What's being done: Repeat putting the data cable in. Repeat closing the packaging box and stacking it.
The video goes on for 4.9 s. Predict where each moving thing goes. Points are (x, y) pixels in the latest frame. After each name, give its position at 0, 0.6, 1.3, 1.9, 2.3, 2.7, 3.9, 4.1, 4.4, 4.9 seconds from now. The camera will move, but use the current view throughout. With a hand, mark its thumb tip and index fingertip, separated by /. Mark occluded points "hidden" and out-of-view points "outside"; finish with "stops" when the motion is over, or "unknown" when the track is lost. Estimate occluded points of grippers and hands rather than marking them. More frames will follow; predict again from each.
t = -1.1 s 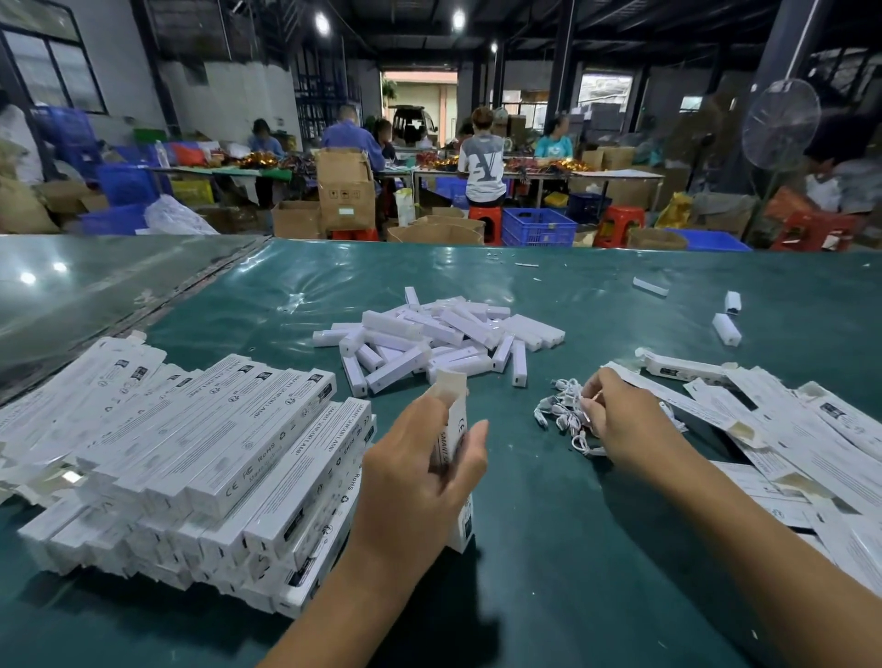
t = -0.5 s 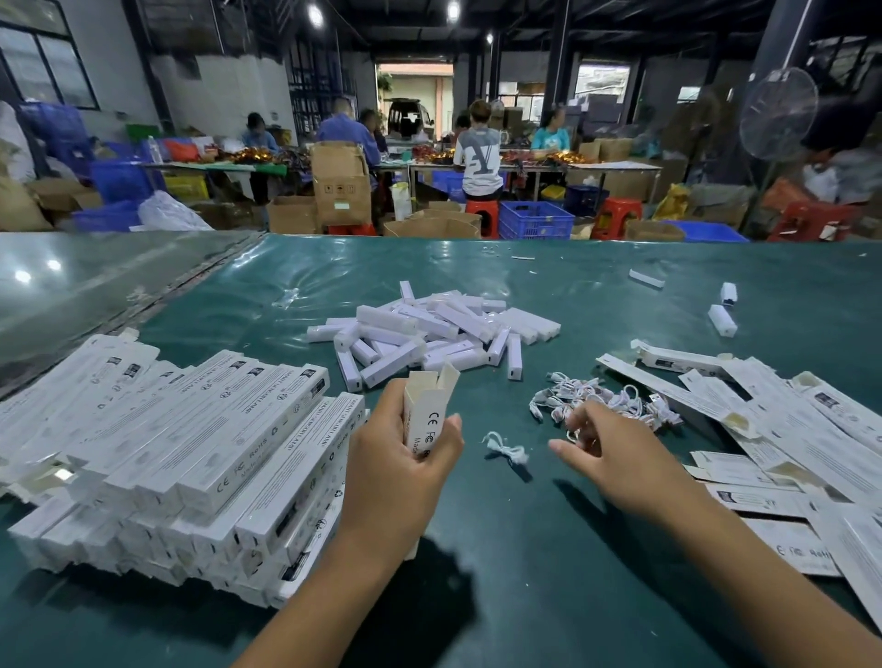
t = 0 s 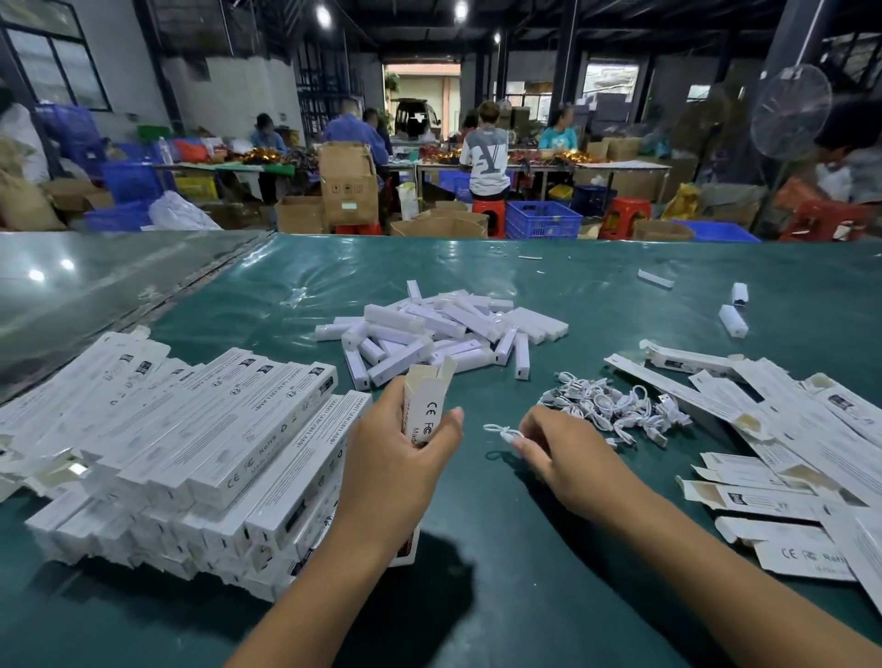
long white packaging box: (420, 441) (448, 500) (487, 451) (481, 451) (474, 436) (480, 439) (506, 449) (509, 451) (505, 449) (556, 466)
coiled white data cable: (507, 434) (489, 428) (527, 404) hidden hidden hidden hidden hidden hidden hidden
left hand: (460, 404)/(439, 413) (502, 432)/(480, 441) (532, 455)/(513, 442) (527, 454)/(515, 429) (514, 442)/(494, 435) (508, 441)/(490, 406) (538, 458)/(512, 395) (542, 457)/(512, 392) (534, 458)/(514, 386) (525, 525)/(508, 494)
right hand: (510, 436)/(524, 443) (496, 452)/(488, 439) (537, 413)/(538, 400) (514, 454)/(489, 438) (517, 446)/(494, 408) (530, 437)/(500, 403) (537, 403)/(514, 409) (539, 403)/(518, 406) (539, 418)/(521, 402) (592, 396)/(584, 382)

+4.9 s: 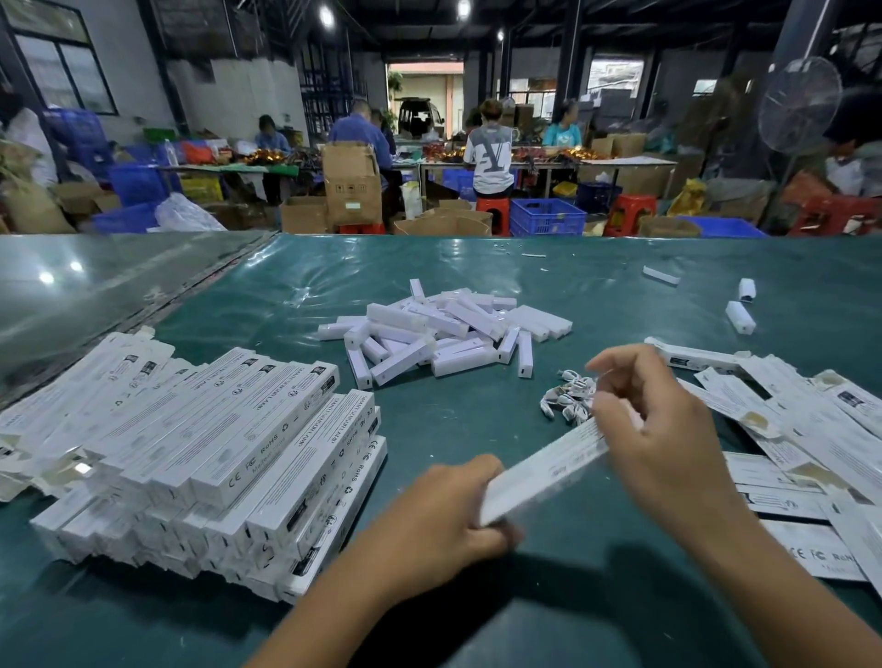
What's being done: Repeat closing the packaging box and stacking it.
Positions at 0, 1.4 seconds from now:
long white packaging box: (558, 464) (321, 435)
left hand: (527, 523)/(510, 493) (108, 527)/(120, 478)
right hand: (593, 394)/(585, 380) (369, 369)/(374, 373)

